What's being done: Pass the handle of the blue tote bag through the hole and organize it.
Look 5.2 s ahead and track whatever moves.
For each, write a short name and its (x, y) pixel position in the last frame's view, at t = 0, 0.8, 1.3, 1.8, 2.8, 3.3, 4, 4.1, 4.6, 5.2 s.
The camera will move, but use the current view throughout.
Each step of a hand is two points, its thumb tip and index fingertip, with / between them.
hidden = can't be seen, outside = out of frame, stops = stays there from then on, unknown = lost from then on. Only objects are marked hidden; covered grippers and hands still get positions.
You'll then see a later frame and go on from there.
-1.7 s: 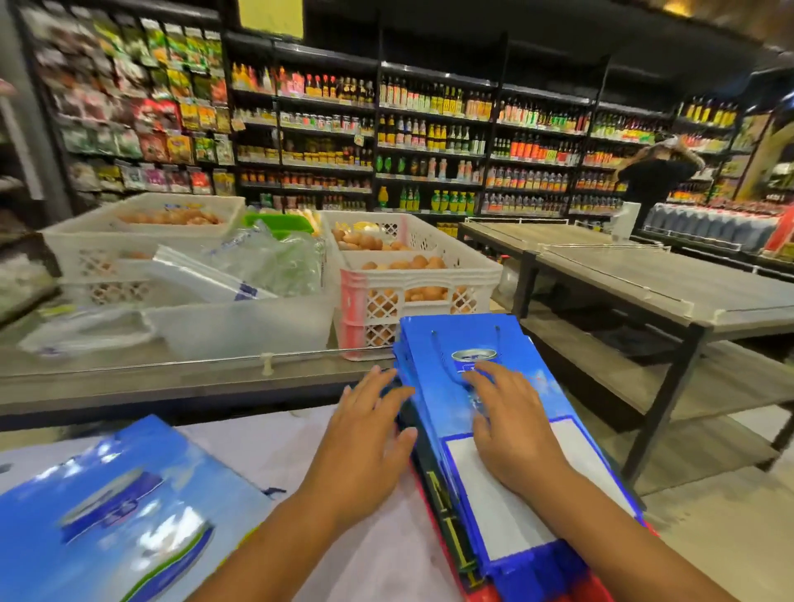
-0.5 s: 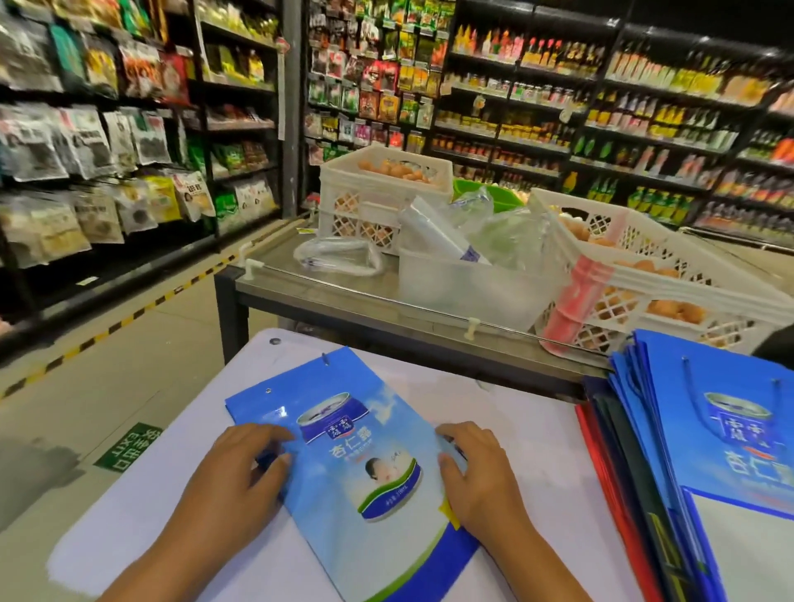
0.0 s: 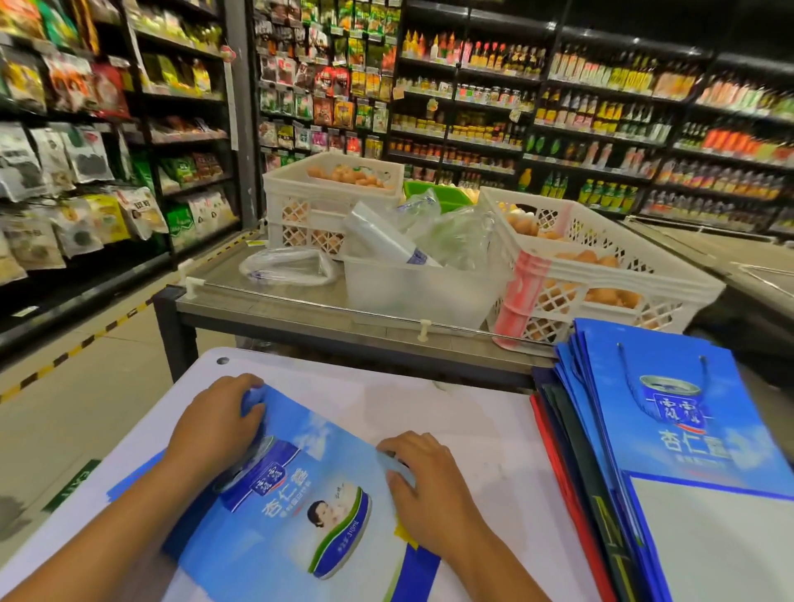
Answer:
blue tote bag with rope handles: (310, 509) (303, 519) (314, 540) (315, 540) (316, 555) (344, 537) (350, 537) (350, 538) (353, 538) (351, 529)
left hand: (262, 402)/(260, 382) (194, 351)/(199, 329) (81, 413)/(100, 401) (220, 514)/(209, 522) (166, 517)/(168, 539) (168, 532)/(203, 519) (203, 548)/(211, 539) (206, 548)/(211, 540) (207, 569)/(220, 541) (204, 589)/(214, 577)
right hand: (379, 464)/(377, 443) (381, 460)/(383, 457) (398, 453)/(405, 472) (241, 551)/(201, 482) (195, 554)/(193, 560) (257, 506)/(250, 524) (237, 543)/(226, 543) (237, 546)/(226, 546) (226, 564)/(220, 563) (229, 573)/(224, 558)

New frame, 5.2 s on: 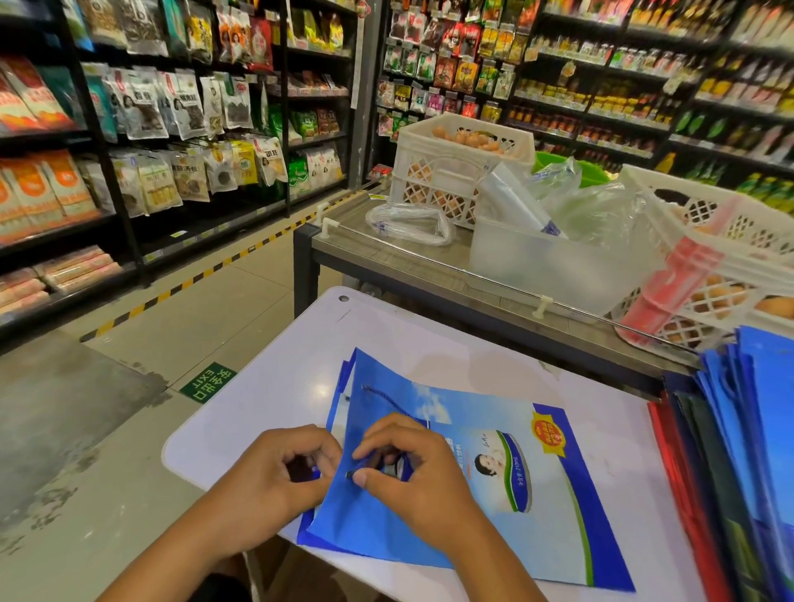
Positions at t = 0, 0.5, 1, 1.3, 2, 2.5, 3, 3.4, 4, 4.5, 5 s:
blue tote bag with rope handles: (465, 469) (470, 472) (469, 475) (462, 469) (474, 425) (436, 453) (445, 451) (442, 451) (446, 462) (450, 452) (450, 456)
left hand: (333, 478)/(344, 471) (325, 483)/(337, 478) (333, 466)/(348, 442) (329, 450)/(342, 442) (330, 406)/(336, 387) (330, 409)/(318, 420) (340, 433)/(338, 450) (305, 429)/(313, 439) (294, 419)/(305, 423) (310, 411)/(332, 406) (320, 428)/(339, 416)
right hand: (356, 472)/(356, 458) (362, 467)/(362, 467) (366, 453)/(363, 449) (365, 572)/(357, 454) (506, 349)/(484, 302) (320, 529)/(309, 503) (353, 443)/(355, 450) (383, 444)/(395, 452) (351, 441)/(350, 448) (349, 428)/(345, 424) (348, 435)/(343, 437)

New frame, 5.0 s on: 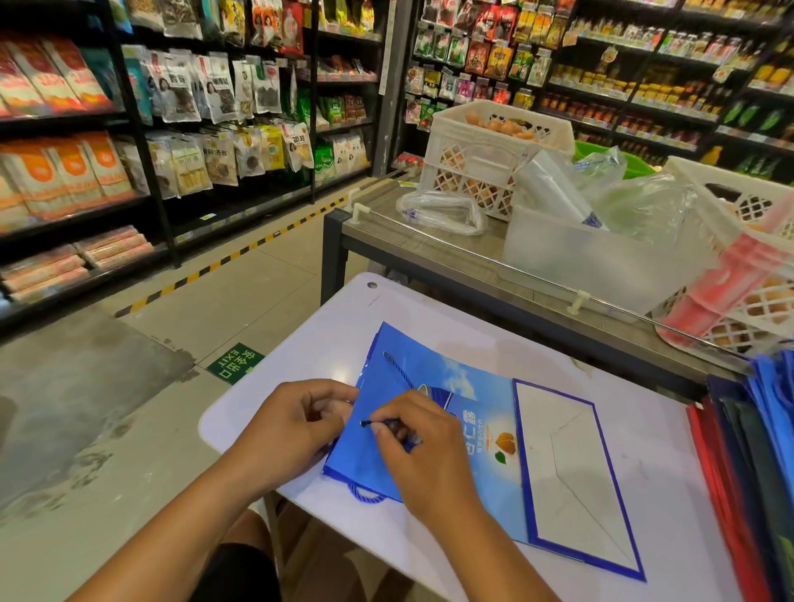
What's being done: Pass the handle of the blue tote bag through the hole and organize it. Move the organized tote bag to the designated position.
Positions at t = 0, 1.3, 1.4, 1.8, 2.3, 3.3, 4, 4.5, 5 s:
blue tote bag with rope handles: (481, 449) (488, 451) (489, 453) (489, 452) (572, 413) outside outside outside outside
left hand: (350, 413)/(369, 402) (355, 424)/(359, 424) (354, 414)/(360, 405) (362, 423)/(370, 407) (466, 373)/(452, 354) (683, 521)/(672, 517) outside outside outside
right hand: (377, 421)/(373, 423) (383, 420)/(379, 426) (382, 422)/(379, 428) (369, 478)/(387, 397) (665, 512)/(666, 453) outside outside outside outside

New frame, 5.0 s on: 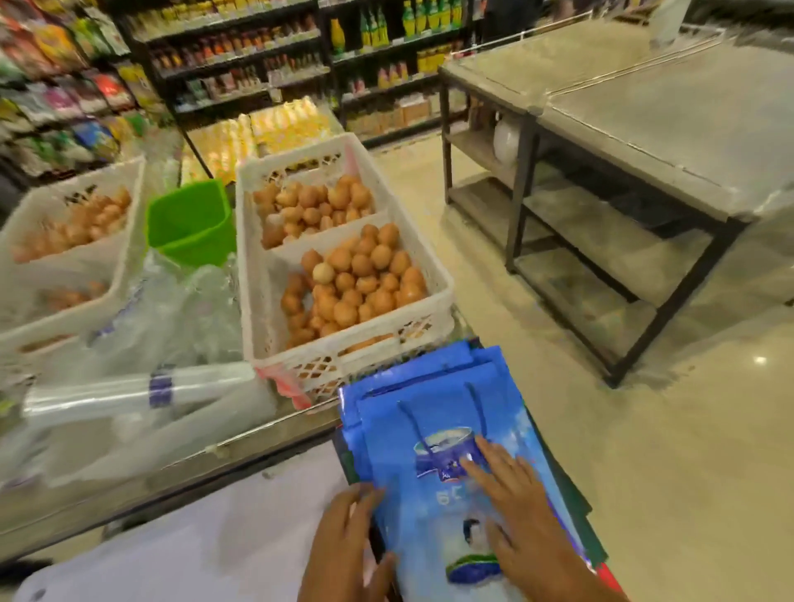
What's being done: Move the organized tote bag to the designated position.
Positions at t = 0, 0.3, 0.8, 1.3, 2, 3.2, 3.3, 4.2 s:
blue tote bag with rope handles: (462, 509) (472, 510) (468, 515) (462, 517) (487, 537) (699, 281) (681, 263) (505, 130)
stack of blue, green and red tote bags: (462, 503) (467, 508) (465, 511) (463, 515) (487, 535) (673, 297) (660, 281) (502, 147)
left hand: (395, 548)/(377, 482) (430, 544)/(363, 514) (424, 526)/(388, 493) (422, 510)/(389, 502) (437, 537)/(431, 526) (656, 269)/(608, 270) (641, 250)/(596, 253) (473, 118)/(459, 125)
right hand: (489, 522)/(467, 454) (526, 498)/(559, 416) (518, 494)/(521, 439) (515, 507)/(516, 454) (539, 508)/(531, 472) (741, 257)/(720, 247) (725, 238)/(706, 234) (530, 115)/(537, 129)

